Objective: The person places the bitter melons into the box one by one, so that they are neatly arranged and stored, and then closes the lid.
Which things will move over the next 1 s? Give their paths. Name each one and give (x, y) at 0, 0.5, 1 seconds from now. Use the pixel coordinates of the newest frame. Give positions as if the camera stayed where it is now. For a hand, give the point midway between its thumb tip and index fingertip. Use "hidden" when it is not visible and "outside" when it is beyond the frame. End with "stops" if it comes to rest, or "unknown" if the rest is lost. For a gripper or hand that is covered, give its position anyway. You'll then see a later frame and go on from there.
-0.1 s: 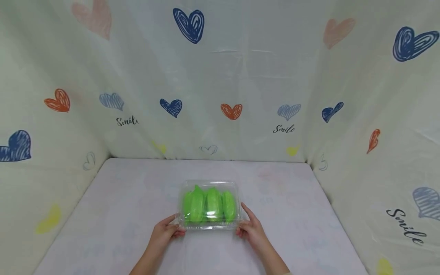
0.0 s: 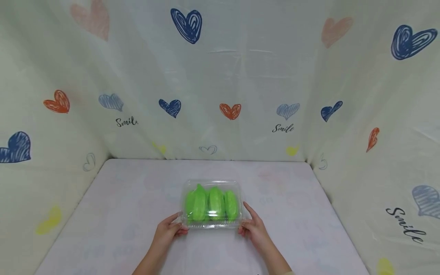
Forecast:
clear plastic box of green bitter melons: (212, 204) (223, 197) hidden
left hand: (177, 222) (190, 213) unknown
right hand: (241, 215) (251, 208) unknown

